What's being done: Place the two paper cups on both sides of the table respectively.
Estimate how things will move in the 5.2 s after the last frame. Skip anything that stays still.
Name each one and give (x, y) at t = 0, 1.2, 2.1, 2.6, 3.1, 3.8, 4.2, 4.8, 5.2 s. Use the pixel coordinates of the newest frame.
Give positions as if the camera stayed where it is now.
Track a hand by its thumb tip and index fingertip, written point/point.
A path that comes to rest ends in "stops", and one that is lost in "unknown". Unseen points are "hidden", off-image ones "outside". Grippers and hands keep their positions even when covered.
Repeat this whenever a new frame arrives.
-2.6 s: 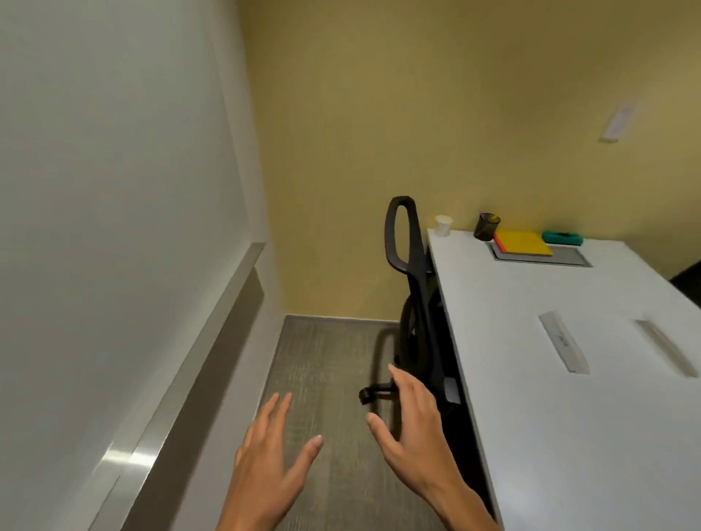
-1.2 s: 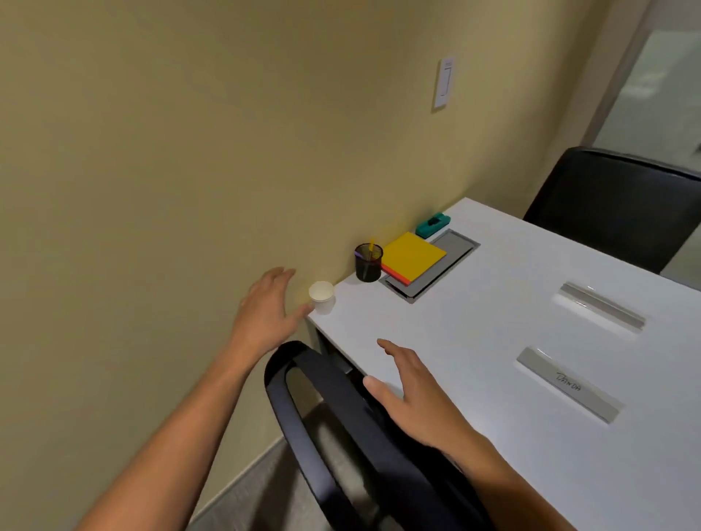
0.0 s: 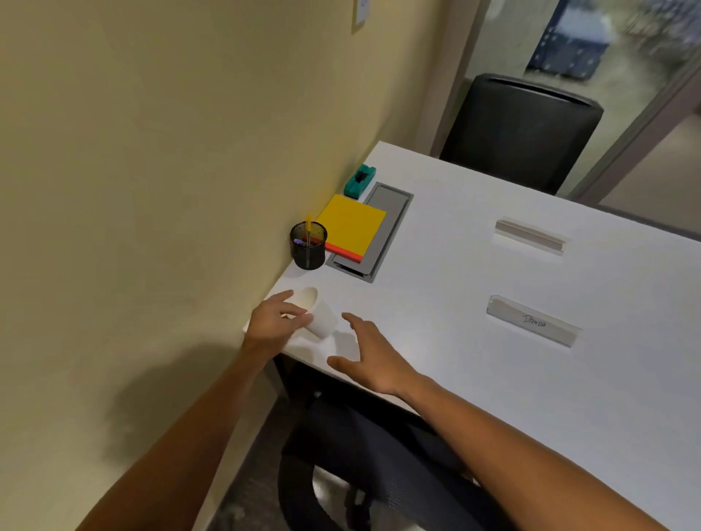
white paper cup: (310, 310) outside outside (633, 379) (625, 378) stops
white paper cup: (318, 316) outside outside outside outside outside outside outside outside
left hand: (308, 316)/(304, 314) outside outside (666, 395)/(630, 343) (664, 402)/(624, 352) outside outside outside outside
right hand: (326, 359)/(340, 316) outside outside outside outside outside outside outside outside

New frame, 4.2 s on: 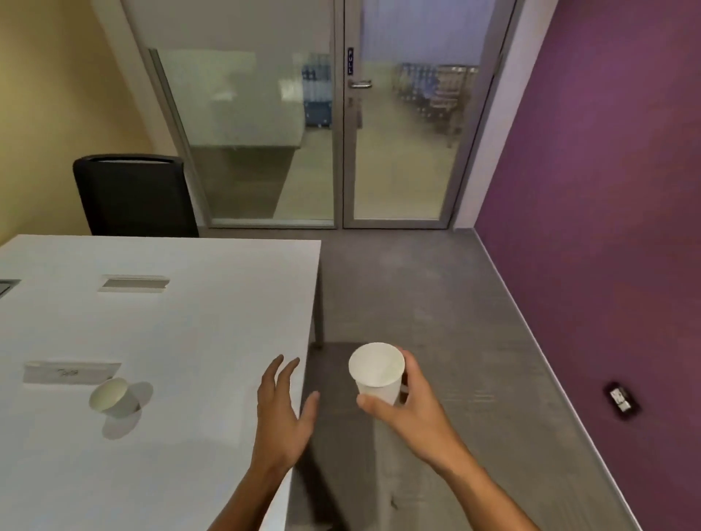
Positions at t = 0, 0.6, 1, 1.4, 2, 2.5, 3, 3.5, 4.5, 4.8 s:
white paper cup: (378, 373) (425, 318) (397, 249) (376, 219) (321, 201) (246, 219) (204, 250) (192, 263) stops
left hand: (320, 392)/(300, 357) (364, 342)/(345, 322) (345, 285)/(330, 269) (338, 252)/(320, 244) (301, 249)/(279, 249) (244, 261)/(214, 265) (249, 283)/(215, 292) (256, 293)/(220, 304) (256, 292)/(228, 309) (256, 292)/(228, 310)
right hand: (362, 399)/(382, 348) (412, 336)/(427, 294) (387, 260)/(397, 232) (370, 229)/(371, 208) (321, 210)/(310, 190) (249, 230)/(233, 210) (212, 257)/(193, 245) (202, 267)/(182, 258) stops

